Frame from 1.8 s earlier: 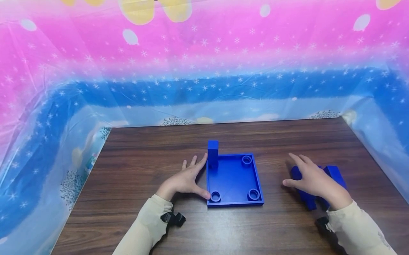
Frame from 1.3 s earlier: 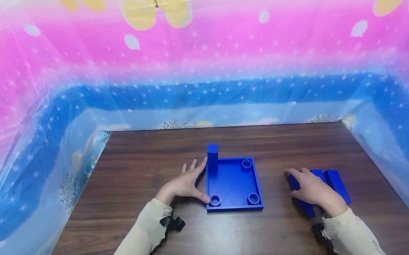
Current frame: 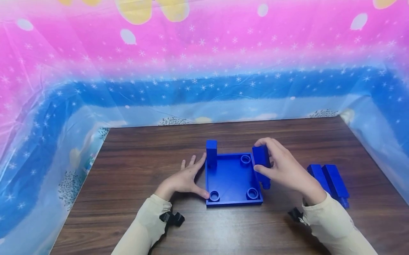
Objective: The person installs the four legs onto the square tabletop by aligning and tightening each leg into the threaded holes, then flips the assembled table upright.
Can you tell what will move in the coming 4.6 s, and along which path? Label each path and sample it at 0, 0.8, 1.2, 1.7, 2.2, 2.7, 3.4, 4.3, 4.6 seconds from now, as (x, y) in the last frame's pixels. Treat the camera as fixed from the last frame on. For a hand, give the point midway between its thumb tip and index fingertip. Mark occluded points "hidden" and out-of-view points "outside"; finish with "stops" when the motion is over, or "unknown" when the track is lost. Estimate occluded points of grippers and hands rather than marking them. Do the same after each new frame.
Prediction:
blue square table leg: (262, 166) (224, 175) (213, 180) (212, 183) (214, 183) (214, 183) (215, 183) (214, 187) (214, 188)
right hand: (249, 156) (214, 164) (203, 170) (203, 178) (205, 179) (211, 169) (208, 170) (206, 175) (206, 178)

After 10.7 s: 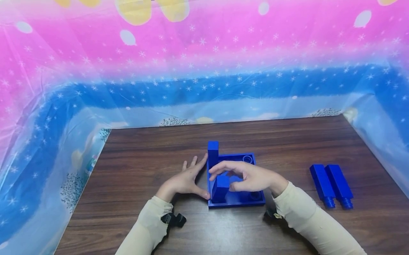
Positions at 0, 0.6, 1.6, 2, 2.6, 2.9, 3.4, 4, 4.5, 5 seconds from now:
right hand: (215, 177) (212, 175) (211, 178) (210, 178) stops

